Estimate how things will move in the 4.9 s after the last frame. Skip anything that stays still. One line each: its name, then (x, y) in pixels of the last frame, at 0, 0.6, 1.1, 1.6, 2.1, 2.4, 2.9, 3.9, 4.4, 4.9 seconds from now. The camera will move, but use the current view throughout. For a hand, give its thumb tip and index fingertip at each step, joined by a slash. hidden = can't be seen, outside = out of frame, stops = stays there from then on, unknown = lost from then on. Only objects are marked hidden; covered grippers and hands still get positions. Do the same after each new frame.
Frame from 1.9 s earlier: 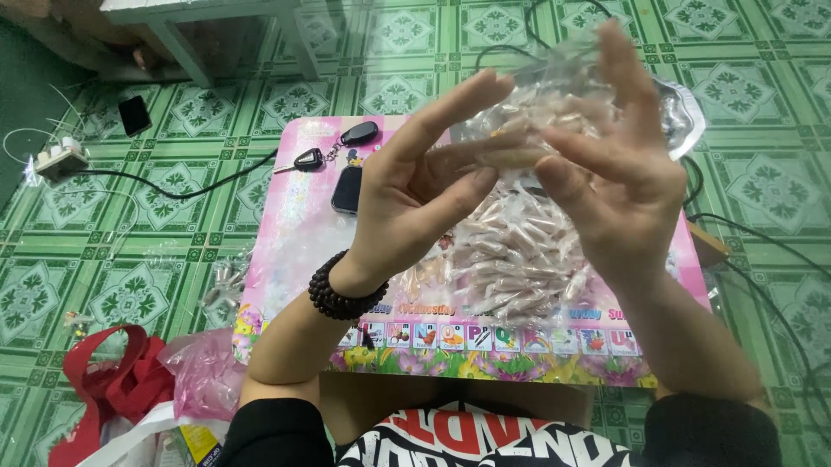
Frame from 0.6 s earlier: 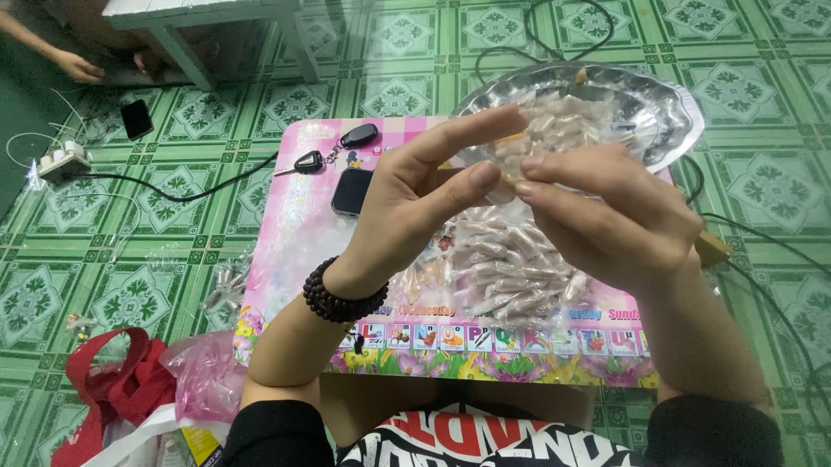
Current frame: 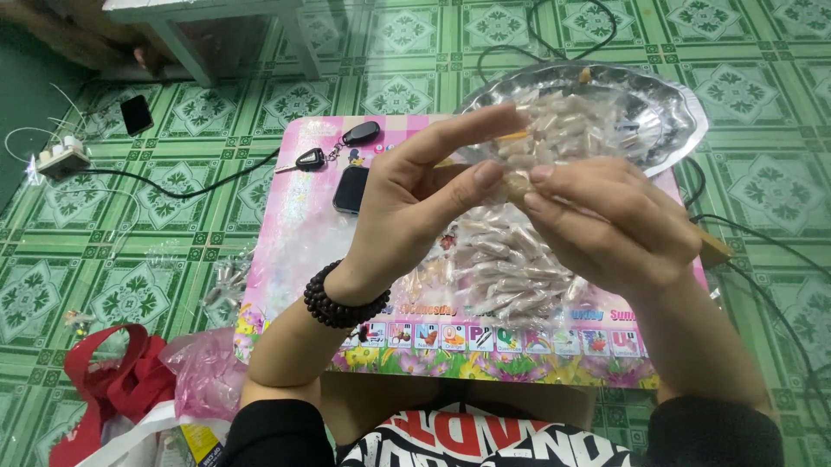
tan candy in clear wrapper: (515, 185) (517, 183) (505, 161) (534, 151) (526, 156) (521, 150) (518, 158) (526, 153) (527, 141) (521, 134)
left hand: (493, 183)/(500, 112) (494, 198)/(486, 107) (496, 178)/(485, 111) (537, 207)/(526, 152) (508, 155)/(516, 158) (497, 156)/(504, 154) (491, 164)/(503, 164) (500, 151)/(509, 133) (507, 154)/(500, 127) (505, 145)/(486, 100)
right hand: (527, 208)/(533, 211) (576, 167)/(674, 64) (526, 191)/(535, 150) (562, 156)/(562, 130) (557, 166)/(558, 146) (594, 159)/(550, 139) (544, 165)/(559, 148) (541, 180)/(553, 114) (532, 184)/(543, 131) (532, 186)/(547, 139)

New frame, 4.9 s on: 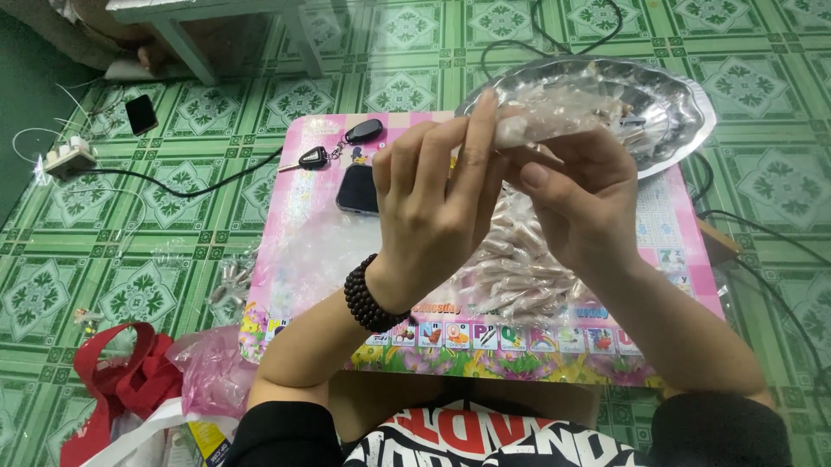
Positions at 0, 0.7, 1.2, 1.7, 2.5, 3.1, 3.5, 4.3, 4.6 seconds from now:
tan candy in clear wrapper: (522, 131) (523, 165) (518, 172) (507, 176) (521, 171) (540, 178) (524, 175) (514, 165) (535, 179)
left hand: (506, 142)/(486, 96) (507, 185)/(508, 140) (514, 207)/(501, 150) (490, 164)/(497, 159) (508, 185)/(497, 170) (532, 216)/(521, 180) (519, 195)/(500, 183) (485, 173)/(489, 168) (502, 190)/(524, 168)
right hand: (533, 183)/(548, 136) (573, 156)/(565, 143) (554, 157)/(540, 149) (541, 180)/(522, 177) (547, 159)/(537, 187) (568, 150)/(561, 209) (557, 170)/(528, 160) (545, 150)/(517, 167) (569, 162)/(543, 179)

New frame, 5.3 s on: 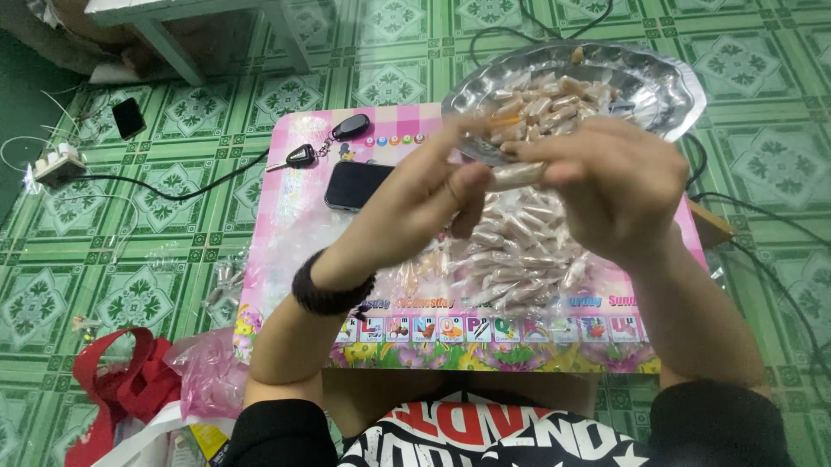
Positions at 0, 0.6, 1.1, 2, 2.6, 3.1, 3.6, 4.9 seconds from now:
clear plastic wrapper: hidden hidden hidden (476, 204) (498, 130) (507, 118) (471, 87) (487, 120)
left hand: (478, 170)/(500, 138) (419, 203)/(428, 179) (425, 211)/(431, 191) (460, 201)/(469, 186) (438, 127)/(436, 59) (457, 128)/(476, 88) (406, 101)/(436, 55) (483, 154)/(495, 113)
right hand: (553, 173)/(524, 161) (501, 147)/(535, 196) (497, 188)/(516, 173) (478, 256)/(470, 183) (551, 129)/(531, 140) (526, 123)/(511, 103) (520, 105)/(518, 97) (509, 149)/(503, 114)

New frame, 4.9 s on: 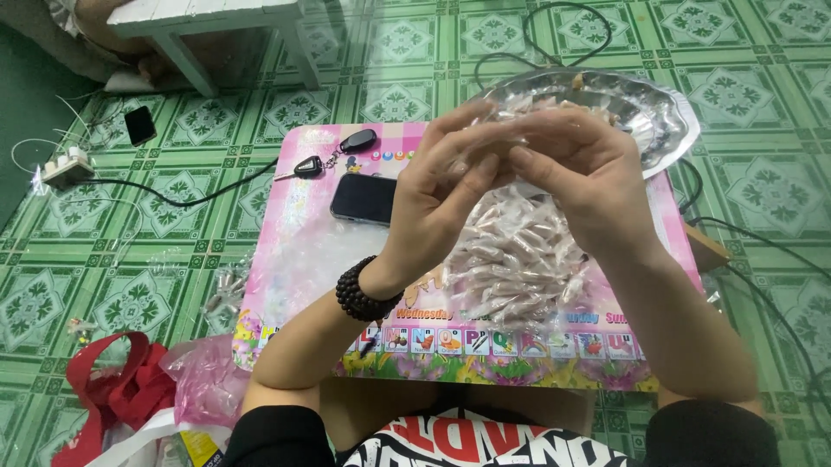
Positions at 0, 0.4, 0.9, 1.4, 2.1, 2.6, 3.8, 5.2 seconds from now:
clear plastic wrapper: (500, 134) (512, 138) (521, 133) (515, 149) (485, 145) (486, 161) (496, 172) (503, 168)
tan candy piece: (501, 150) (502, 143) (513, 133) (518, 144) (502, 144) (503, 152) (501, 167) (495, 162)
left hand: (495, 165)/(507, 127) (488, 166)/(487, 130) (496, 171)/(451, 80) (512, 155)/(512, 153) (490, 166)/(477, 123) (501, 165)/(486, 149) (485, 167)/(466, 167) (483, 171)/(489, 137)
right hand: (519, 161)/(514, 128) (522, 162)/(523, 133) (548, 137)/(548, 111) (547, 138)/(529, 122) (524, 153)/(522, 139) (514, 166)/(539, 103) (519, 173)/(540, 104) (511, 165)/(529, 107)

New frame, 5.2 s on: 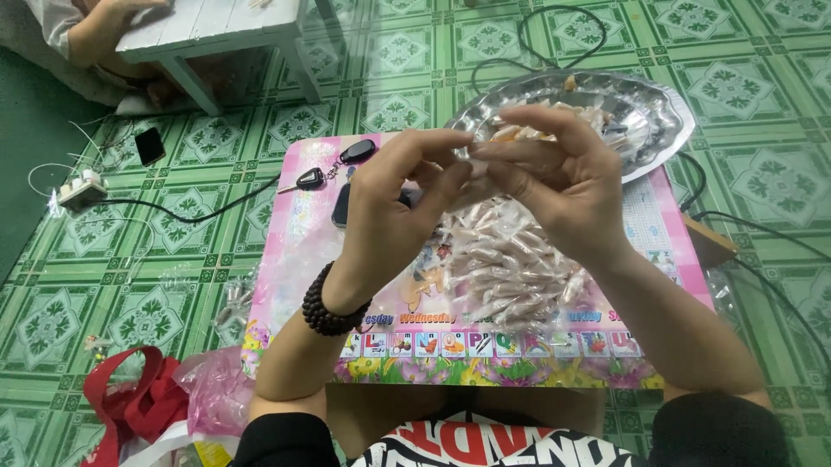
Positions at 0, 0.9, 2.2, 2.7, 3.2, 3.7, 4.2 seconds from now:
clear plastic wrapper: (487, 171) (539, 207) (505, 210) (511, 215) (518, 213) stops
tan candy piece: (478, 166) (566, 202) (525, 205) (510, 215) (511, 217) stops
left hand: (468, 175)/(469, 142) (507, 232)/(483, 176) (504, 238)/(486, 199) (497, 225)/(505, 219) (496, 224)/(504, 212) (498, 229)/(502, 211) (503, 226)/(506, 213)
right hand: (495, 167)/(508, 110) (587, 187)/(595, 167) (534, 205)/(540, 188) (524, 216)/(524, 202) (518, 235)/(531, 187) (527, 226)/(535, 188) (535, 221)/(541, 189)

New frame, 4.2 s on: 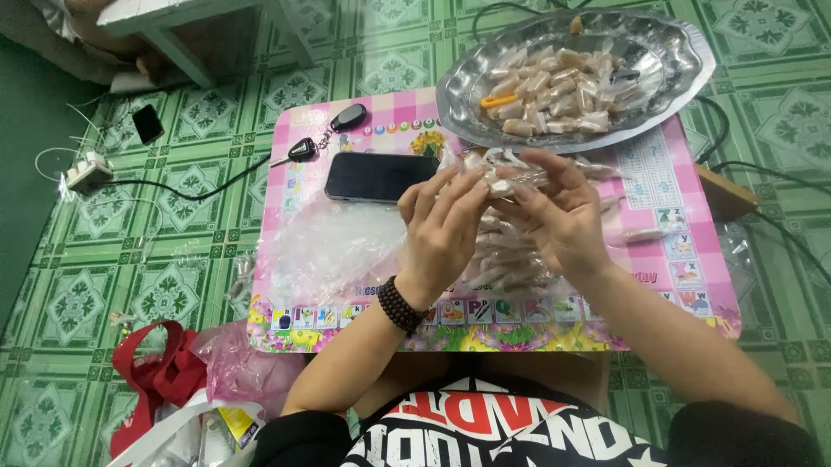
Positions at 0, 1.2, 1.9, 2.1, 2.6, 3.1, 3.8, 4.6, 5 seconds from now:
clear plastic wrapper: (505, 182) (497, 201) (503, 214) (499, 221) (503, 213) (506, 213) (511, 209) (518, 195) (496, 211)
tan candy piece: (503, 187) (497, 201) (503, 214) (499, 221) (503, 213) (506, 213) (511, 209) (518, 195) (496, 211)
left hand: (488, 196)/(489, 182) (493, 209)/(485, 197) (507, 234)/(489, 214) (479, 209)/(495, 233) (507, 226)/(494, 213) (511, 238)/(489, 206) (495, 223)/(505, 186) (493, 206)/(508, 182) (485, 218)/(485, 205)
right hand: (524, 189)/(530, 153) (508, 186)/(503, 201) (509, 200)/(515, 226) (511, 225)/(505, 219) (518, 196)/(515, 224) (521, 191)/(530, 229) (536, 176)/(529, 222) (538, 170)/(535, 205) (508, 202)/(516, 221)

